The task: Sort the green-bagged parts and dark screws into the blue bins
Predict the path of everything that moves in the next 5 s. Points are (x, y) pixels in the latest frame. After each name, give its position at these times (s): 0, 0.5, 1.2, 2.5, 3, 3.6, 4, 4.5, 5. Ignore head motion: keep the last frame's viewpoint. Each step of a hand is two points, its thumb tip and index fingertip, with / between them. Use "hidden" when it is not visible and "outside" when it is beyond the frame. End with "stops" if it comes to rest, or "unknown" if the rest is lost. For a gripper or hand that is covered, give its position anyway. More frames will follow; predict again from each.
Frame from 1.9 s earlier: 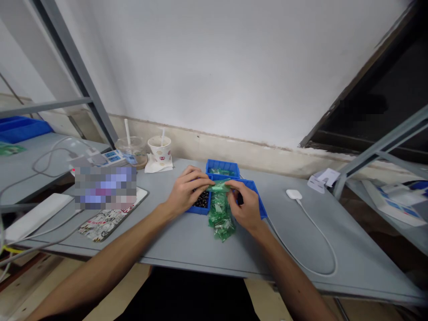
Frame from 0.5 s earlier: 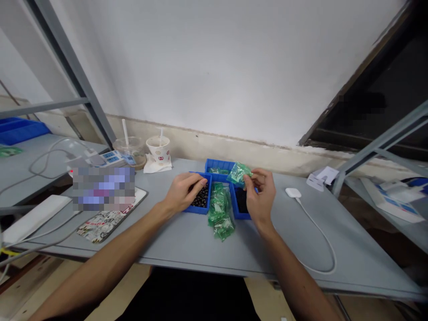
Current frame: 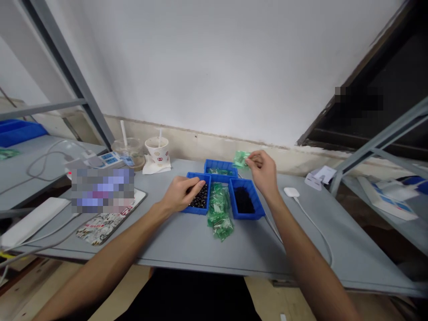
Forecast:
small green plastic parts bag: (241, 160) (224, 170) hidden hidden hidden hidden hidden hidden hidden
left hand: (203, 183)/(190, 195) (203, 183)/(190, 195) (202, 184)/(190, 194) (207, 189)/(217, 186) (214, 196)/(216, 194) (213, 199)/(219, 197) (214, 200)/(217, 196) (211, 193)/(212, 178) (205, 192)/(218, 183)
right hand: (245, 160)/(248, 159) (227, 171)/(226, 171) (220, 215)/(220, 208) (222, 198)/(220, 180) (223, 195)/(219, 195) (217, 198)/(218, 196) (219, 196)/(218, 198) (218, 194)/(222, 196) (228, 192)/(223, 188)

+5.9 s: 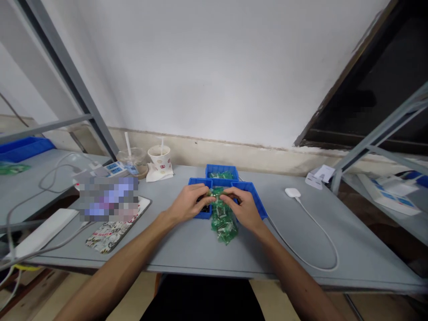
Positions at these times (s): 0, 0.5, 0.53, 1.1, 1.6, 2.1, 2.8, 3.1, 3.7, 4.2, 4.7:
small green plastic parts bag: (217, 193) (226, 170) (225, 169) (217, 174) hidden hidden hidden hidden hidden hidden hidden
left hand: (215, 198)/(204, 204) (206, 189)/(203, 198) (207, 190)/(203, 199) (207, 192)/(200, 202) (208, 193)/(199, 204) (210, 192)/(215, 189) (209, 192)/(212, 188) (211, 195)/(207, 190) (209, 191)/(214, 188) (205, 190)/(215, 186) (213, 195)/(214, 191)
right hand: (220, 197)/(221, 198) (230, 168)/(230, 170) (229, 167)/(229, 169) (218, 170)/(221, 169) (222, 213)/(223, 207) (224, 191)/(226, 191) (224, 195)/(219, 190) (224, 196)/(221, 190) (225, 195)/(220, 195) (229, 195)/(222, 192) (224, 194)/(222, 198)

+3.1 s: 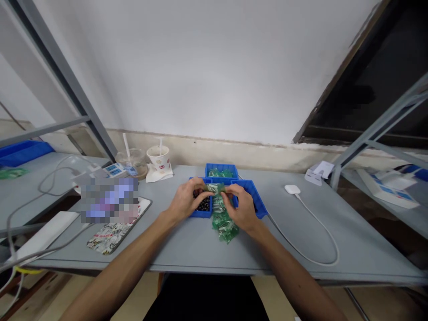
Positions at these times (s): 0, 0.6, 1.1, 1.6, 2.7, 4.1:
small green plastic parts bag: (216, 190) (217, 192) (218, 185) (218, 191) (244, 159) hidden
right hand: (224, 194)/(221, 188) (225, 193)/(220, 193) (230, 193)/(222, 190) (224, 192)/(223, 196) (245, 162)/(252, 153) (220, 209)/(221, 203)

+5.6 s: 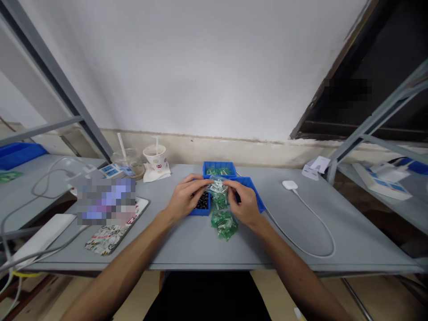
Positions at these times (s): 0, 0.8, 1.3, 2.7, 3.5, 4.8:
left hand: (205, 188)/(214, 182) (204, 186)/(211, 185) (209, 190)/(210, 191) (208, 191)/(210, 193) (209, 191)/(210, 192) (208, 188)/(207, 186)
right hand: (229, 190)/(221, 185) (226, 189)/(225, 188) (223, 191)/(221, 194) (218, 186)/(222, 183) (220, 196)/(219, 196) (215, 193)/(217, 188)

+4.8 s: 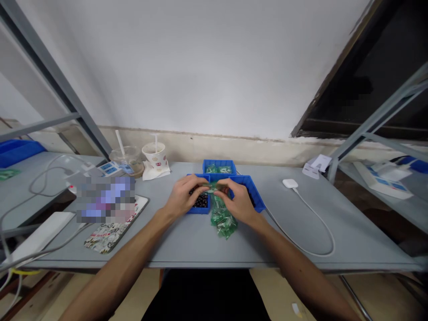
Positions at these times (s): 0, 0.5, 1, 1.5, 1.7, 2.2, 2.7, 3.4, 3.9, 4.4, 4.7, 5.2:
left hand: (207, 187)/(207, 185) (199, 182)/(211, 181) (207, 186)/(208, 185) (203, 183)/(210, 180) (204, 183)/(209, 181) (202, 183)/(210, 182) (207, 187)/(208, 185) (203, 184)/(209, 182) stops
right hand: (215, 191)/(216, 187) (224, 184)/(221, 176) (218, 188)/(221, 191) (229, 187)/(220, 183) (226, 186)/(218, 185) (227, 183)/(223, 184) (221, 187)/(218, 185) (225, 187)/(216, 186) (224, 185)/(222, 186) (225, 185)/(220, 187) (224, 184)/(225, 186) (225, 186)/(220, 185)

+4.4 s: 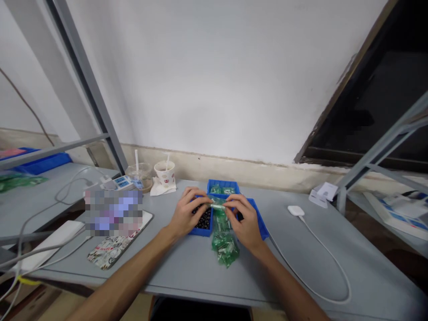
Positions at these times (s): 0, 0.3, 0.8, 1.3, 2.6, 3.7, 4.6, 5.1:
small green plastic parts bag: hidden hidden hidden hidden hidden (221, 215) (221, 204) (218, 209)
left hand: (207, 203)/(211, 203) (207, 204)/(208, 202) (206, 203)/(212, 201) (210, 206)/(209, 210) (209, 205)/(208, 211) (210, 206)/(209, 211) (211, 210)/(217, 206) (208, 205)/(211, 205)
right hand: (227, 207)/(223, 209) (227, 207)/(227, 208) (228, 208)/(223, 206) (229, 202)/(229, 206) (219, 216)/(218, 209) (221, 215)/(218, 209) (225, 199)/(226, 194) (227, 212)/(218, 204)

